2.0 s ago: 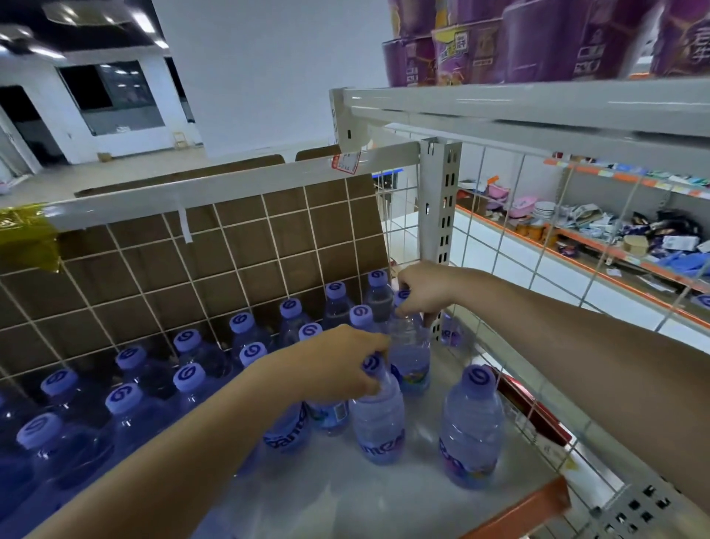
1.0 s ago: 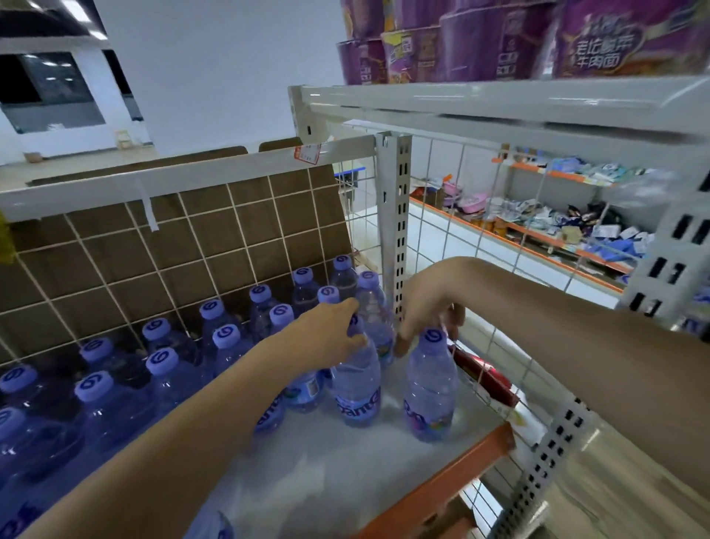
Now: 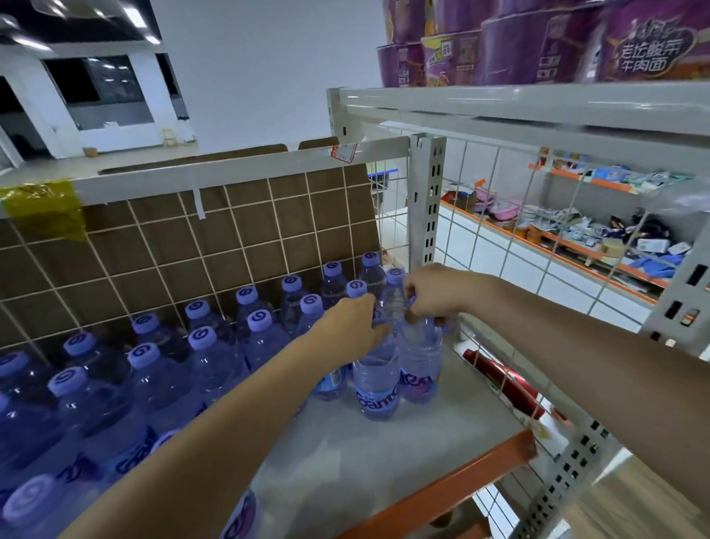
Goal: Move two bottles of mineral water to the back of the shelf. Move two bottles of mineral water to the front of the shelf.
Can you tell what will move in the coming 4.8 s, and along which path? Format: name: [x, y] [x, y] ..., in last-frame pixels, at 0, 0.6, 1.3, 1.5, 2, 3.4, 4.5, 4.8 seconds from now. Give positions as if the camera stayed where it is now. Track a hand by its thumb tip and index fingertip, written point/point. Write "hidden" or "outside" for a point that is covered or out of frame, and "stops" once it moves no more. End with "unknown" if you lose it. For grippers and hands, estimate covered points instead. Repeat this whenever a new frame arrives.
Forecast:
blue-capped water bottle: [377, 372] [358, 364] stops
blue-capped water bottle: [227, 506] [227, 506] [207, 499] [245, 462] [318, 402] [277, 408] stops
blue-capped water bottle: hidden outside outside outside [239, 438] [212, 431] stops
blue-capped water bottle: hidden outside outside outside outside outside [131, 486] [190, 447]
blue-capped water bottle: hidden hidden outside outside outside outside [46, 537] [137, 468]
left hand: [386, 321]/[371, 318] [233, 366]/[218, 364] [70, 479]/[60, 474] [114, 454]/[91, 459] [248, 377]/[241, 366] [40, 425]/outside [45, 473]/[8, 467] [135, 416]/[122, 409]
right hand: [407, 318]/[415, 309] [283, 361]/[291, 360] [167, 466]/[196, 442] [217, 420]/[243, 406] [308, 355]/[320, 349] [80, 465]/[96, 450] [91, 437]/[119, 420] [179, 397]/[193, 388]

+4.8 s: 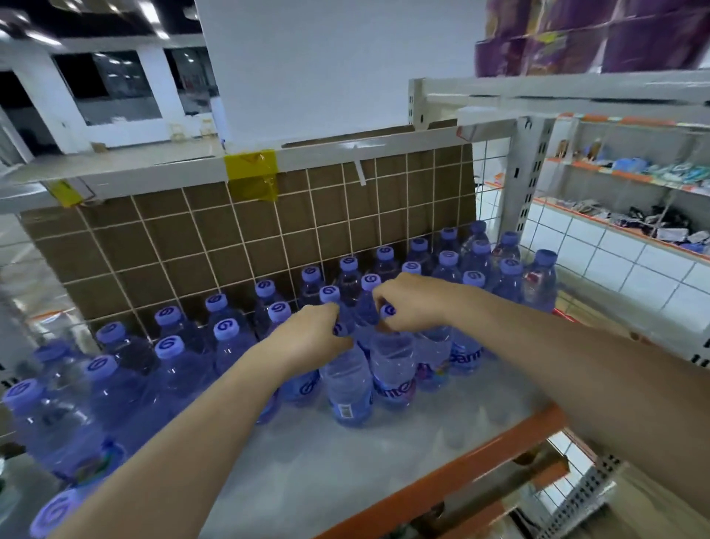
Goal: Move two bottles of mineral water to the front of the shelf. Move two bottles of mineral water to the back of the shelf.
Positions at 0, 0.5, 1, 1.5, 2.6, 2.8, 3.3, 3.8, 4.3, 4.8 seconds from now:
blue-capped water bottle: [393, 359] [389, 356] [374, 366] [374, 366] [374, 366] [374, 366] [374, 366] [374, 366] [374, 366] hidden
blue-capped water bottle: [346, 378] [349, 377] [334, 392] [334, 392] [334, 392] [334, 392] [334, 392] [334, 392] [334, 392] hidden
blue-capped water bottle: outside outside outside outside [287, 420] [298, 402] [299, 395] [298, 402] [298, 402] hidden
blue-capped water bottle: hidden hidden outside outside [182, 475] [224, 441] [248, 419] [256, 420] stops
left hand: [350, 334]/[334, 331] [352, 337]/[340, 324] [302, 325]/[278, 334] [82, 447]/[53, 444] [186, 409]/[160, 413] [227, 382]/[203, 387] [246, 368]/[229, 362] [226, 375]/[207, 357] [46, 409]/[21, 432] outside
right hand: [381, 321]/[388, 315] [370, 323]/[376, 310] [293, 327]/[318, 316] [88, 490]/[125, 450] [243, 390]/[257, 372] [263, 366]/[275, 352] [272, 356]/[278, 344] [248, 333]/[262, 314] [95, 392]/[127, 375] outside

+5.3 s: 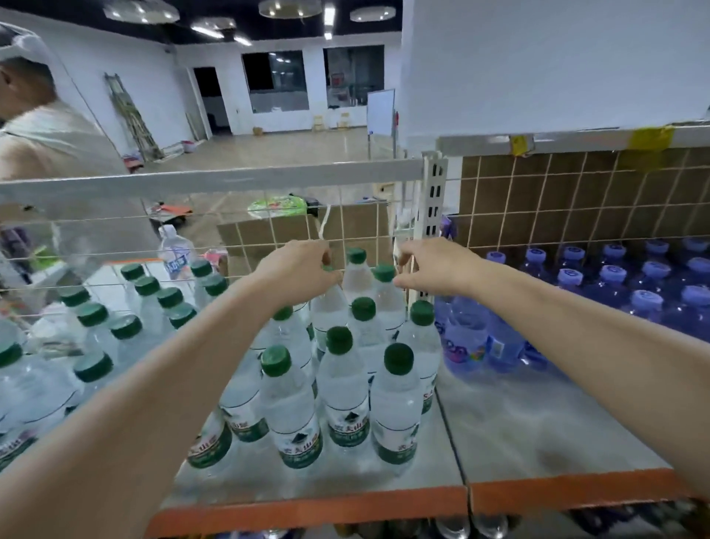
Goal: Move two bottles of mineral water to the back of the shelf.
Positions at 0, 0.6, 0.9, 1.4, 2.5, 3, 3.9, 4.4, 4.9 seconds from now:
green-capped water bottle: [386, 302] [388, 305] [390, 298] [386, 291] [367, 278] stops
green-capped water bottle: [356, 280] [360, 286] [357, 289] [354, 294] [347, 302] stops
green-capped water bottle: [328, 313] [328, 313] [328, 313] [328, 313] [319, 307] [315, 299] [314, 294] [287, 282] [287, 282]
green-capped water bottle: hidden [291, 288] [291, 288] [291, 288] [274, 285] [276, 287] [271, 287] [271, 291] hidden
green-capped water bottle: hidden hidden hidden hidden [204, 278] [204, 278] [204, 278] [198, 290] [204, 294]
left hand: [340, 270]/[327, 268] [363, 264]/[357, 251] [353, 265]/[354, 249] [361, 263]/[351, 253] [284, 272]/[281, 263] [286, 272]/[285, 260] [280, 258]/[274, 264] [209, 257]/[213, 253] [200, 266]/[205, 262]
right hand: [392, 277]/[398, 263] [373, 284]/[386, 275] [380, 271]/[388, 263] [381, 261]/[382, 252] [311, 279]/[323, 273] [308, 272]/[317, 265] [319, 264]/[317, 253] [240, 281]/[254, 274] [207, 289]/[227, 273]

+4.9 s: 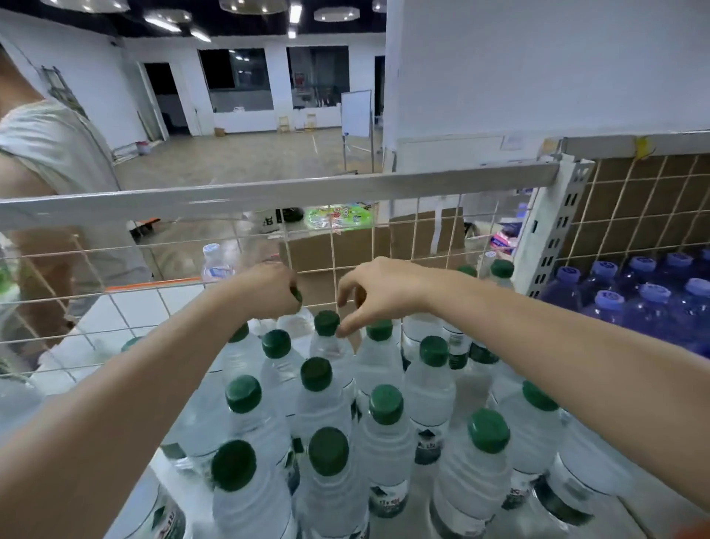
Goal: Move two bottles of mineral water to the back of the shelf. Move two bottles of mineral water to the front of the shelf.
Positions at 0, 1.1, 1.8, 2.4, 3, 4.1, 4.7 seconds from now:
green-capped water bottle: [332, 356] [344, 335] hidden hidden hidden hidden hidden
green-capped water bottle: [244, 358] [244, 358] [220, 339] [214, 338] [224, 342] hidden hidden
green-capped water bottle: [283, 372] [283, 372] [283, 372] [257, 349] [270, 346] hidden hidden
green-capped water bottle: hidden hidden hidden hidden hidden [382, 355] [432, 385]
left hand: [293, 298]/[291, 292] [302, 308]/[301, 297] [212, 318]/[215, 294] [199, 315]/[195, 300] [210, 316]/[207, 301] [392, 301]/[372, 293] [402, 336]/[396, 332]
right hand: [331, 331]/[336, 306] [332, 306]/[337, 291] [224, 338]/[231, 306] [217, 328]/[229, 310] [233, 317]/[248, 300] [403, 283]/[409, 276] [431, 379]/[405, 341]

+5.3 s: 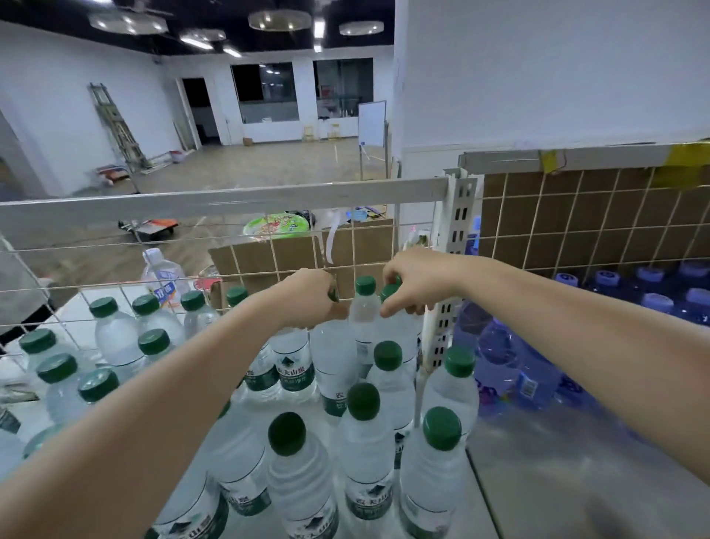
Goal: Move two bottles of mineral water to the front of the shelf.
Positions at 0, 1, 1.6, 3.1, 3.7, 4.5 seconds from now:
green-capped water bottle: [396, 331] [419, 341] [414, 357] [414, 357] [414, 357] hidden
green-capped water bottle: [334, 358] [374, 339] [368, 353] [368, 353] [368, 353] hidden
left hand: [351, 311]/[327, 309] [395, 330]/[381, 312] [360, 317]/[342, 307] [284, 341]/[274, 332] [288, 339]/[283, 325] [190, 379]/[181, 365]
right hand: [379, 310]/[393, 300] [409, 319]/[413, 304] [377, 322]/[387, 307] [329, 347]/[325, 335] [324, 330]/[312, 321] [174, 425]/[213, 394]

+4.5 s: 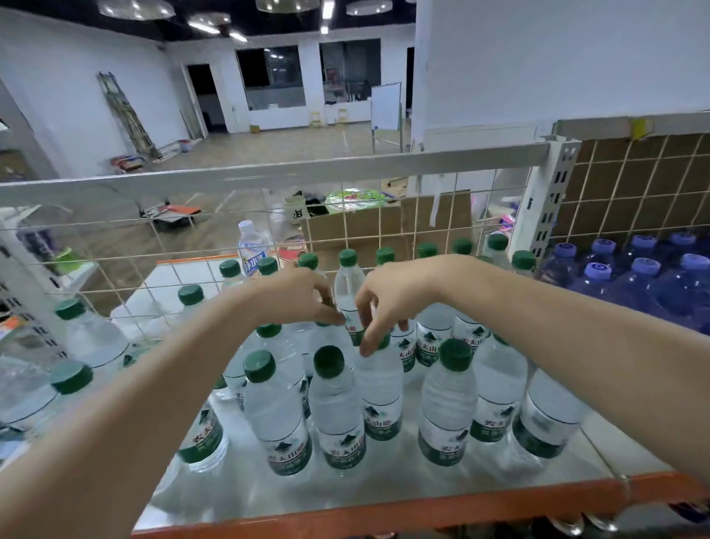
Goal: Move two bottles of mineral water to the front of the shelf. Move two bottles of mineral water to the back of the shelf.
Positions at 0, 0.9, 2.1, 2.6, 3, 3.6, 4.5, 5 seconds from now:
green-capped water bottle: [378, 389] [377, 354] [378, 353] [378, 353] [378, 353] [378, 353] hidden hidden
green-capped water bottle: [331, 339] [341, 330] [353, 314] [352, 315] [354, 314] [353, 322] hidden hidden
green-capped water bottle: hidden [304, 343] [319, 324] [318, 322] [320, 323] [318, 322] hidden hidden
green-capped water bottle: hidden hidden hidden hidden hidden [234, 345] [191, 330] [196, 315]
green-capped water bottle: hidden hidden [280, 357] [280, 357] [280, 357] [280, 357] [238, 362] [245, 355]
left hand: [348, 319]/[332, 309] [349, 309]/[336, 295] [322, 294]/[315, 285] [323, 292]/[314, 284] [328, 284]/[304, 296] [291, 270]/[268, 279] [196, 303]/[190, 294] [199, 280]/[194, 275]
right hand: [356, 350]/[370, 331] [371, 320]/[370, 306] [345, 293]/[353, 277] [344, 289]/[354, 274] [345, 289]/[347, 272] [313, 278]/[318, 269] [210, 330]/[226, 311] [223, 316]/[234, 301]

